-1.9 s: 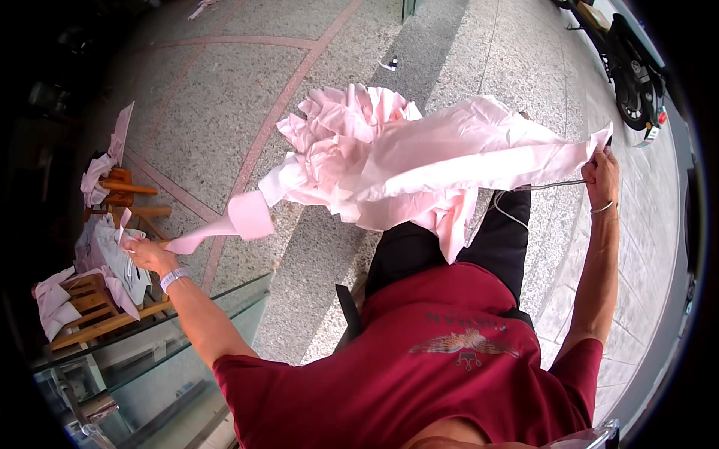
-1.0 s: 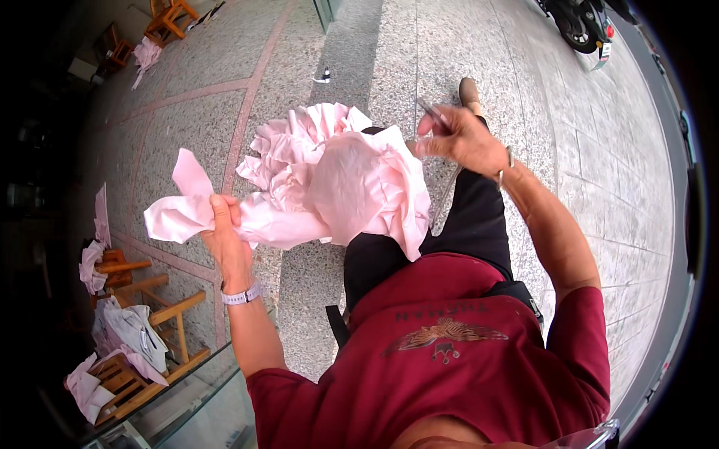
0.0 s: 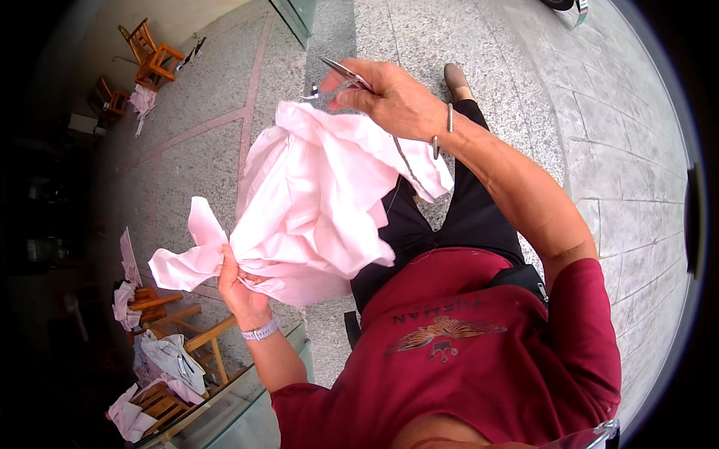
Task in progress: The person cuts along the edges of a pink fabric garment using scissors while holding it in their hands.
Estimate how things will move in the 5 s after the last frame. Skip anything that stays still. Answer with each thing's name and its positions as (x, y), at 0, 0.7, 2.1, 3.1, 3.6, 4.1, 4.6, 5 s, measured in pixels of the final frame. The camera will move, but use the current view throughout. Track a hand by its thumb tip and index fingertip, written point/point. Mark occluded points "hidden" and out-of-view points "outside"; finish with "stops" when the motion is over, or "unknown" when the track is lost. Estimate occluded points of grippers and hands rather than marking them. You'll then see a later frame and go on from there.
pink fabric garment: (315, 208) (293, 223) (401, 174) (362, 201) (342, 194) (350, 113) (313, 147) (260, 197)
small metal scissors with cord: (348, 75) (417, 136) (487, 6) (404, 180) (393, 169) outside (180, 65) (82, 199)
left hand: (224, 248)/(236, 234) (201, 246)/(215, 240) (347, 189)/(362, 174) (369, 209)/(385, 197) (349, 204)/(368, 195) (218, 207)/(231, 208) (155, 230)/(177, 206) (356, 184)/(340, 149)
right hand: (341, 97)/(345, 98) (405, 160)/(405, 156) (476, 20)/(475, 21) (399, 197)/(378, 185) (390, 186)/(389, 183) outside (186, 85)/(194, 77) (103, 223)/(122, 210)

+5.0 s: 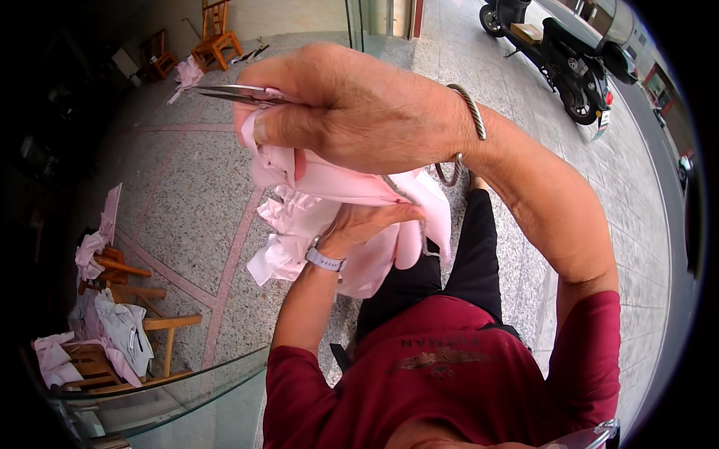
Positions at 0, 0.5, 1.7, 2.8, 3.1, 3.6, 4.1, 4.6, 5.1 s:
pink fabric garment: (365, 196) (333, 219) (270, 366) (369, 342) stops
pink fabric garment: hidden hidden (344, 249) (344, 249) (347, 246) (346, 239) (308, 187) (277, 161) (259, 216)
small metal scissors with cord: (247, 95) (521, 57) (512, 119) (417, 208) (405, 215) (401, 216) (406, 197) hidden hidden
left hand: (422, 218)/(411, 190) (269, 185)/(285, 172) (290, 392)/(289, 395) (315, 275)/(310, 274) (330, 246)/(317, 242) (330, 236)/(324, 242) (214, 163)/(224, 164) (183, 165)/(91, 76) unknown
right hand: (266, 129)/(275, 135) (544, 26)/(528, 27) (505, 103)/(512, 120) (409, 217)/(413, 221) (396, 222)/(400, 225) (393, 221)/(396, 226) (396, 206)/(394, 209) (350, 213)/(348, 177) (333, 229)/(331, 220)

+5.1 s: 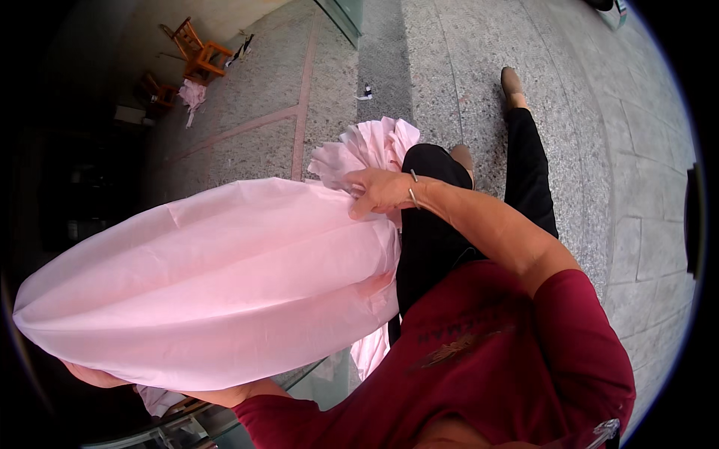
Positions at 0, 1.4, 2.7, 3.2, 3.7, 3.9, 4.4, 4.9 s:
pink fabric garment: (219, 281) (459, 81) (421, 143) (447, 149) (426, 179) (414, 173) (409, 165) (372, 178)
small metal scissors with cord: hidden hidden (456, 50) outside outside outside outside outside
left hand: (69, 351)/(42, 320) (385, 176)/(384, 176) (456, 210)/(453, 177) (450, 210)/(453, 201) (330, 191)/(340, 190) (305, 180)/(326, 175) (276, 207)/(276, 202) (228, 217)/(236, 214)
right hand: (350, 212)/(347, 202) outside (463, 81)/(452, 73) (500, 17)/(511, 27) (505, 14)/(512, 27) (504, 8)/(507, 23) outside outside

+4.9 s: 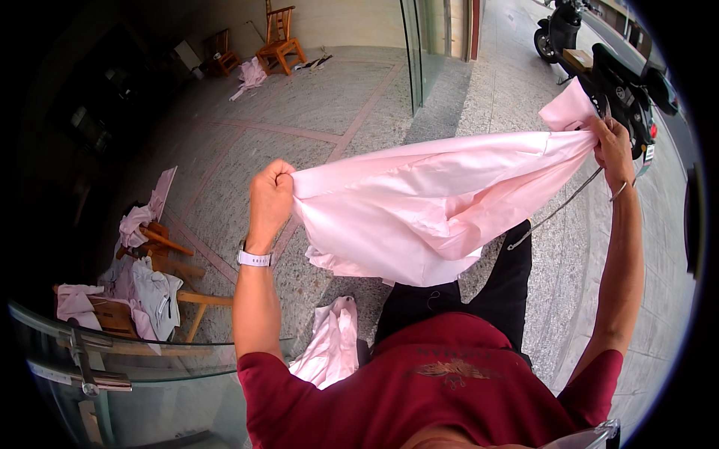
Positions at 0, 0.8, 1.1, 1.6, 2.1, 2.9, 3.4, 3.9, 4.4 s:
pink fabric garment: (427, 202) (433, 256) (463, 252) (459, 253) (481, 250) (451, 229) (407, 248) (428, 264) (438, 266)
small metal scissors with cord: (606, 114) (535, 211) (534, 216) (528, 212) (549, 200) (547, 175) (471, 202) (493, 236) (486, 233)
left hand: (284, 177)/(293, 179) (306, 275)/(311, 277) (409, 258)/(409, 248) (491, 304)/(495, 290) (456, 250)/(465, 243) (387, 181)/(389, 188) (346, 200)/(362, 205) (410, 310)/(409, 304) (406, 268)/(401, 278)
right hand: (593, 117)/(593, 130) (522, 222)/(528, 235) (521, 223)/(529, 242) (516, 216)/(513, 222) (540, 201)/(531, 199) (537, 172)/(532, 179) (459, 215)/(453, 206) (489, 258)/(477, 236) (474, 247)/(470, 238)

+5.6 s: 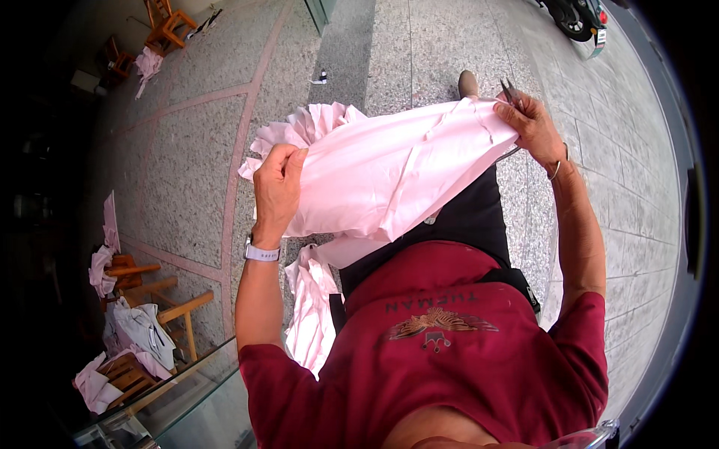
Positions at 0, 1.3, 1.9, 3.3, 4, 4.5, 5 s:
pink fabric garment: (393, 174) (406, 180) (372, 180) (368, 159) (375, 162) (378, 167) (376, 168)
small metal scissors with cord: (512, 97) hidden hidden (417, 128) (401, 182) (403, 207) (402, 209)
left hand: (302, 154)/(299, 156) (365, 205)/(358, 187) (373, 220)/(353, 198) (374, 198)/(372, 200) (356, 202)/(361, 203) (370, 208)/(368, 197) (371, 213)/(371, 202)
right hand: (499, 105)/(497, 111) (502, 166)/(508, 163) (376, 175)/(376, 170) (405, 142)/(415, 148) (399, 193)/(396, 194) (404, 217)/(403, 224) (405, 219)/(401, 227)

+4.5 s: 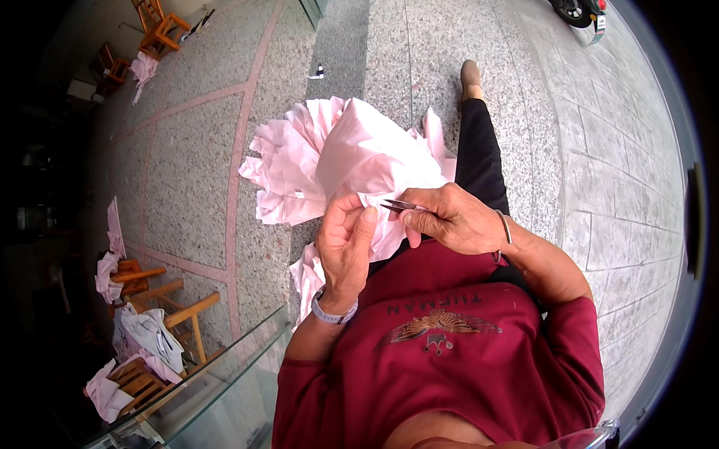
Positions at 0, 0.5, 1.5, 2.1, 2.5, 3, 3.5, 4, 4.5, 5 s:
small metal scissors with cord: (404, 208) (403, 210) (396, 218) (398, 219) (400, 221) (405, 217) (406, 217) (424, 217) (392, 182) (400, 179)
left hand: (369, 210)/(367, 198) (370, 215)/(370, 203) (360, 210)/(373, 206) (364, 212)/(376, 209) (368, 215)/(379, 212) (372, 215)/(375, 210) (375, 217)/(374, 213) (378, 220)/(379, 216) (363, 217)/(364, 209) (395, 221)/(387, 208)
right hand: (405, 218)/(404, 225) (407, 220)/(403, 228) (402, 204)/(410, 238) (402, 204)/(416, 241) (396, 215)/(411, 243) (410, 205)/(422, 239) (408, 204)/(423, 240) (426, 191)/(430, 239) (393, 207)/(378, 201) (396, 205)/(386, 196)

